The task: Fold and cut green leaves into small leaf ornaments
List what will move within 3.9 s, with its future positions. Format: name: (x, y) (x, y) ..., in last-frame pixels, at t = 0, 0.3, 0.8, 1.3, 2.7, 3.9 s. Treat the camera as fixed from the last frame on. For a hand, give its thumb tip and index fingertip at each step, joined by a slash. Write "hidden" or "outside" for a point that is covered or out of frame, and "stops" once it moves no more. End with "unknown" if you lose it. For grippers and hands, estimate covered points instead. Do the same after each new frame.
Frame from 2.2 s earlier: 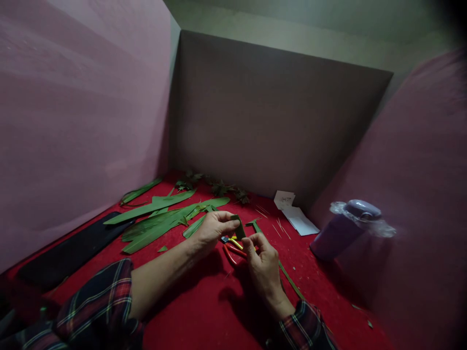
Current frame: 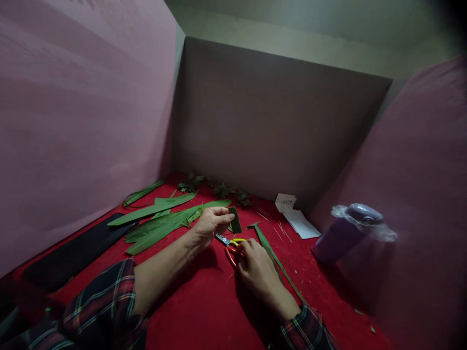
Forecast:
scissors with red and yellow handles: (233, 247) (239, 247) (257, 241) (251, 248) (251, 249) (238, 252)
right hand: (245, 257)/(238, 253) (246, 256)/(243, 242) (247, 247)/(253, 233) (244, 254)/(247, 239) (243, 252)/(248, 242) (240, 257)/(236, 243)

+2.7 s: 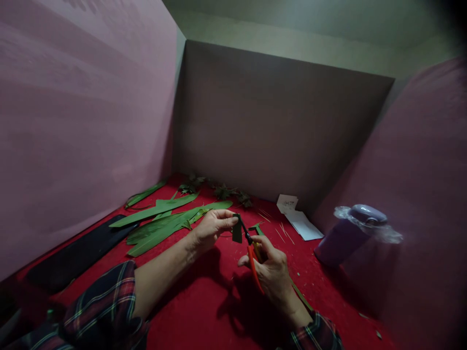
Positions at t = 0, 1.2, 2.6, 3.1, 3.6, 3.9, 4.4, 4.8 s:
short green leaf strip: (237, 229) (232, 223) (237, 246) (244, 252) (245, 252) (258, 241) (259, 239) (255, 238)
scissors with red and yellow handles: (252, 252) (239, 255) (240, 263) stops
left hand: (239, 220)/(237, 221) (235, 214)/(232, 216) (242, 234)/(241, 236) (239, 218)/(244, 239) (241, 218)/(245, 241) (250, 230)/(245, 241) (247, 245)/(244, 246) (243, 243)/(240, 242)
right hand: (244, 254)/(249, 244) (242, 260)/(238, 245) (247, 251)/(241, 235) (252, 254)/(241, 235) (251, 252)/(244, 238) (258, 242)/(257, 245) (261, 237)/(261, 242) (263, 235)/(263, 241)

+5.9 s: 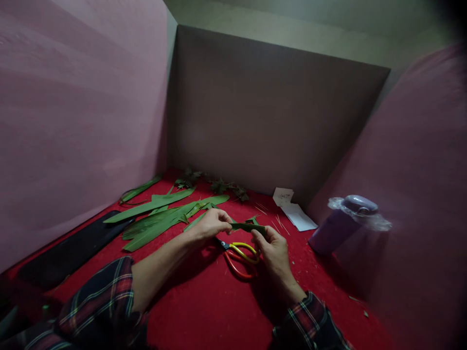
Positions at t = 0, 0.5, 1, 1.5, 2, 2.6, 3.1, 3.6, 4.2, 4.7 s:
left hand: (232, 228)/(232, 228) (232, 227)/(232, 227) (233, 228)/(234, 227) (235, 209)/(235, 226) (239, 231)/(236, 232) (235, 228)/(233, 232) (226, 200)/(235, 223) (239, 221)/(235, 226) (237, 225)/(233, 224) (236, 231)/(235, 231)
right hand: (253, 229)/(255, 235) (255, 229)/(257, 225) (258, 226)/(259, 234) (258, 226)/(259, 237) (256, 227)/(257, 239) (257, 228)/(252, 230) (256, 228)/(257, 234) (257, 228)/(257, 234) (253, 230)/(254, 236) (249, 232)/(250, 238)

